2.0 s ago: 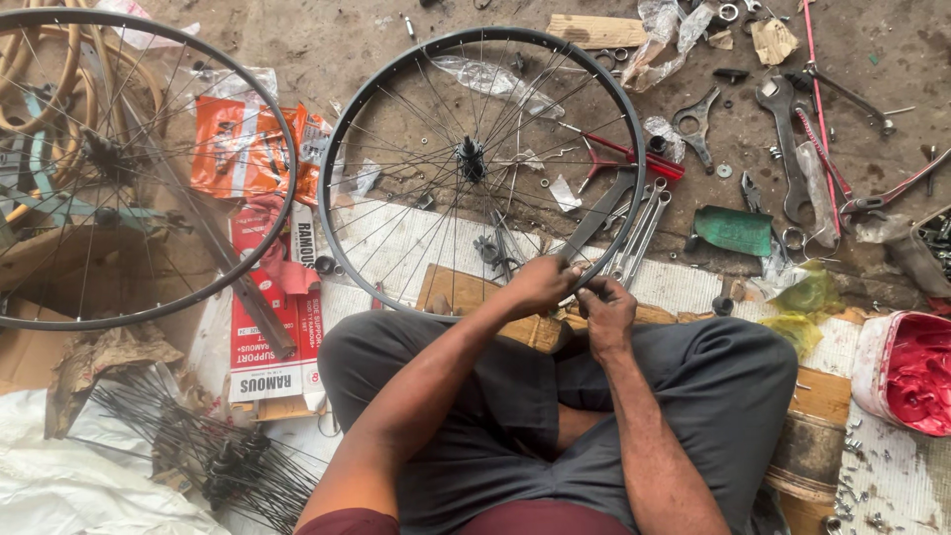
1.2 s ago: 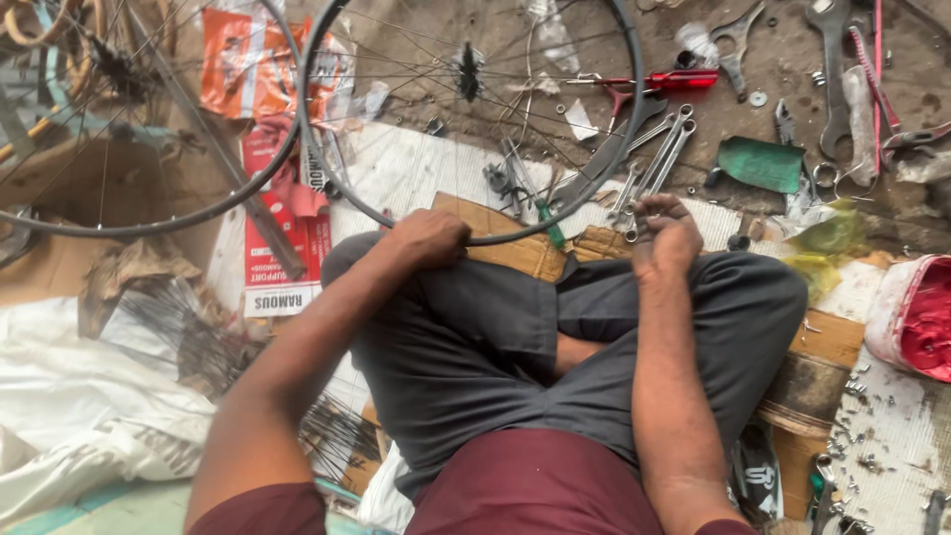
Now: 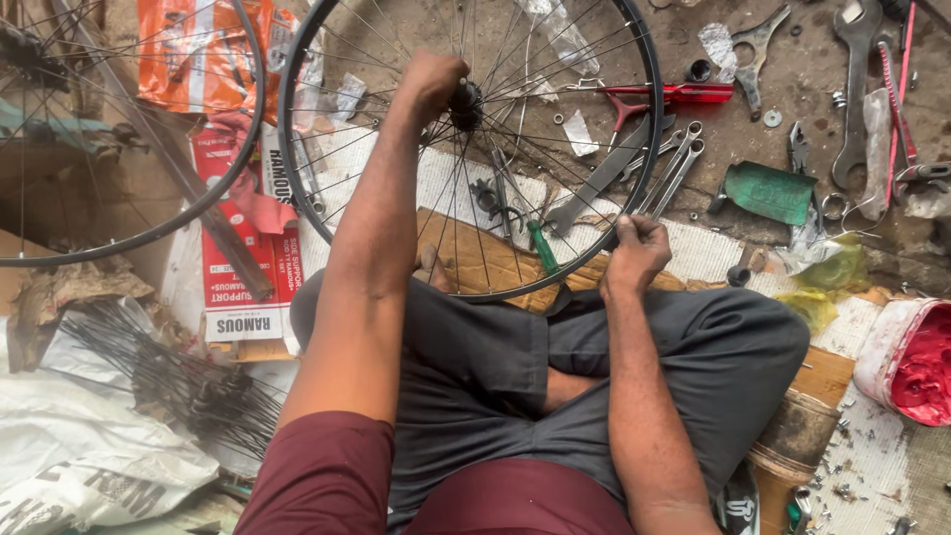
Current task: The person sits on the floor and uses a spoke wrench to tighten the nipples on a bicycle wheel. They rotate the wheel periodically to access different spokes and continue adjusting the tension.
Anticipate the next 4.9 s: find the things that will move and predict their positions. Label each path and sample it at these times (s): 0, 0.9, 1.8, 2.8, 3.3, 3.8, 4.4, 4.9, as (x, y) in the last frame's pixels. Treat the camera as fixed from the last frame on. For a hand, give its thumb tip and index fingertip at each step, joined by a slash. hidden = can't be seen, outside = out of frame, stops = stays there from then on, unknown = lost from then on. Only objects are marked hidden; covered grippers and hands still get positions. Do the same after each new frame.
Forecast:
black spoked bicycle wheel: (468, 116) (490, 90) (492, 85) (500, 74) (493, 84) (492, 105) (489, 112) (491, 100)
left hand: (462, 67)/(456, 82) (471, 67)/(461, 70) (510, 85)/(508, 84) (529, 209)/(514, 205) (556, 220)/(542, 218) (575, 202)/(562, 202) (572, 203)/(561, 195) (571, 202)/(556, 191)
right hand: (622, 219)/(631, 218) (594, 228)/(602, 229) (613, 224)/(611, 226) (621, 206)/(621, 207) (630, 217)/(629, 216) (586, 251)/(588, 243) (566, 241)/(572, 242) (566, 238)/(580, 241)

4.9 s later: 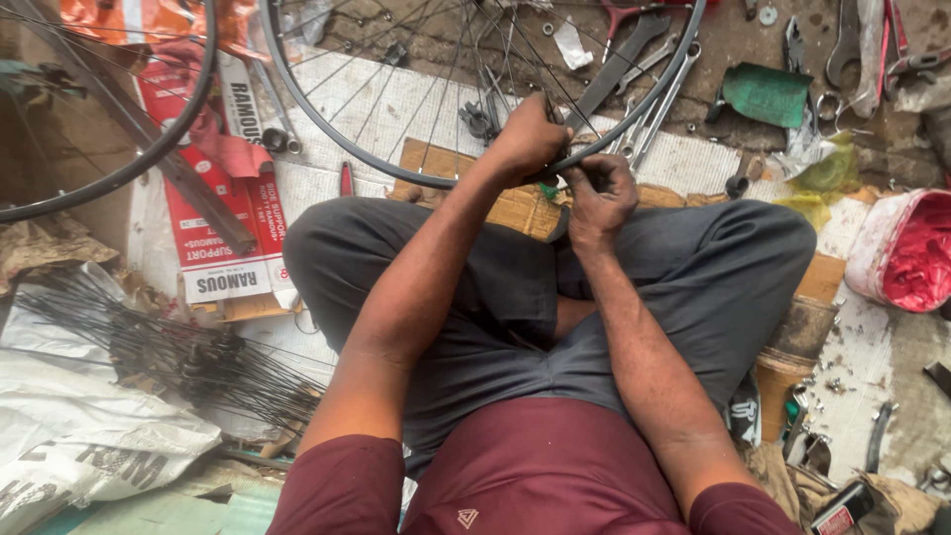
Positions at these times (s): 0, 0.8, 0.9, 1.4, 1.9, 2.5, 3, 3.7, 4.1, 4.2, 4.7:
black spoked bicycle wheel: (478, 18) outside outside outside outside outside outside outside outside outside outside
left hand: (570, 128)/(552, 119) (577, 125)/(564, 122) (577, 125)/(564, 123) (580, 128)/(566, 125) (574, 152)/(570, 154) (577, 151)/(565, 158) (577, 150)/(564, 151) (582, 145)/(565, 153) (583, 144)/(565, 149) (584, 143)/(564, 150) (578, 142)/(577, 141)

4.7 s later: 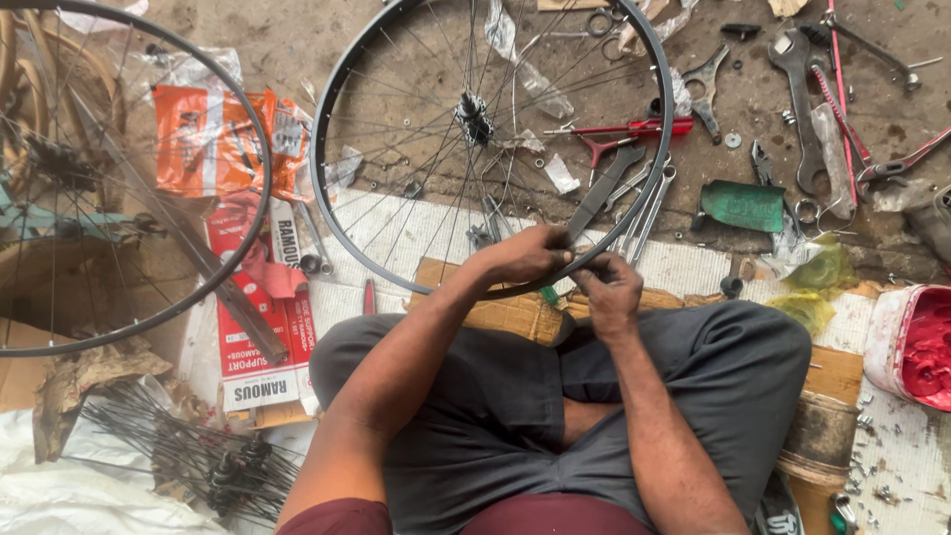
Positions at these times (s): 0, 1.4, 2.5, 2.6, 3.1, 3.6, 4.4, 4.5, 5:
black spoked bicycle wheel: (490, 131) (495, 124) (489, 126) (492, 123) (489, 125) (480, 138) (466, 147) (463, 145) (474, 140)
left hand: (572, 254)/(572, 253) (589, 244)/(571, 252) (586, 240)/(569, 250) (586, 241)/(568, 255) (582, 244)/(569, 254) (564, 254)/(546, 271) (546, 266)/(535, 265) (558, 257)/(550, 256) (574, 246)/(569, 254)
right hand: (575, 269)/(578, 264) (576, 268)/(582, 261) (576, 267)/(580, 259) (576, 267)/(580, 259) (574, 269)/(577, 262) (584, 272)/(587, 263) (625, 245)/(628, 236) (619, 246)/(621, 239) (615, 243)/(617, 236)

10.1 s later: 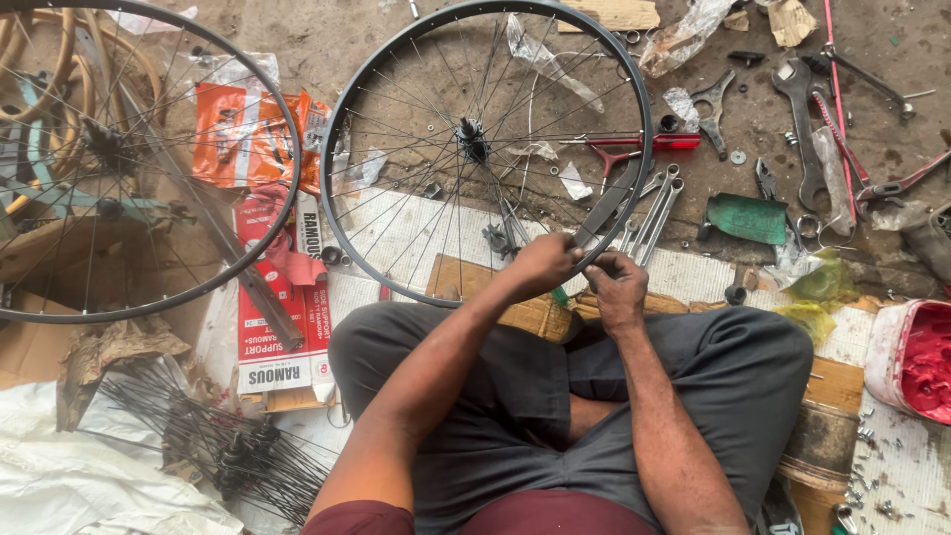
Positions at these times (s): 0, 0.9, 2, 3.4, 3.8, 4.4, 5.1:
black spoked bicycle wheel: (486, 153) (484, 157) (485, 169) (466, 200) (449, 193) (457, 176) (453, 184)
left hand: (584, 249)/(576, 255) (583, 249)/(572, 261) (492, 166)/(495, 168) unknown
right hand: (586, 267)/(588, 261) (584, 271)/(586, 266) (634, 259)/(636, 252) (600, 254)/(593, 263) (623, 242)/(623, 239) (607, 228)/(591, 239) (599, 227)/(585, 243)

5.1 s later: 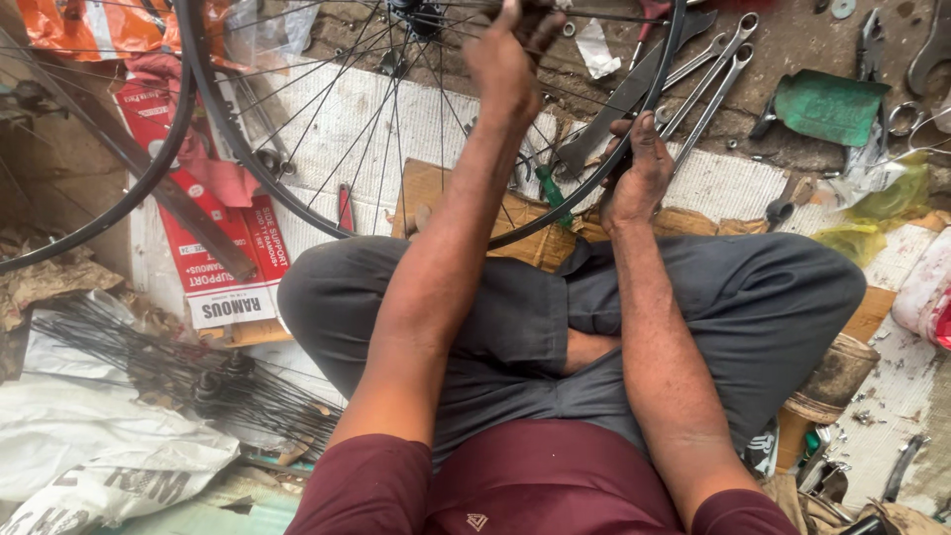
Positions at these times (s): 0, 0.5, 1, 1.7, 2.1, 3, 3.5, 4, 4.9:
black spoked bicycle wheel: (428, 33) (422, 22) (422, 23) (433, 36) (418, 27) (422, 29) (428, 32) (428, 7) (443, 30)
long clear plastic wrapper: hidden hidden (695, 18) (695, 18) (557, 147) (912, 98) (926, 78) stops
left hand: outside outside outside (497, 118)/(512, 119) (458, 75)/(479, 87) (467, 58)/(459, 50) (459, 24)/(456, 24) (462, 71)/(463, 91) (582, 137)/(566, 138)
right hand: (646, 122)/(617, 133) (639, 122)/(615, 134) (636, 120)/(614, 131) (675, 105)/(650, 112) (541, 189)/(547, 153) (827, 144)/(836, 136) (799, 130)/(817, 112) (652, 152)/(653, 154) (619, 191)/(619, 176)

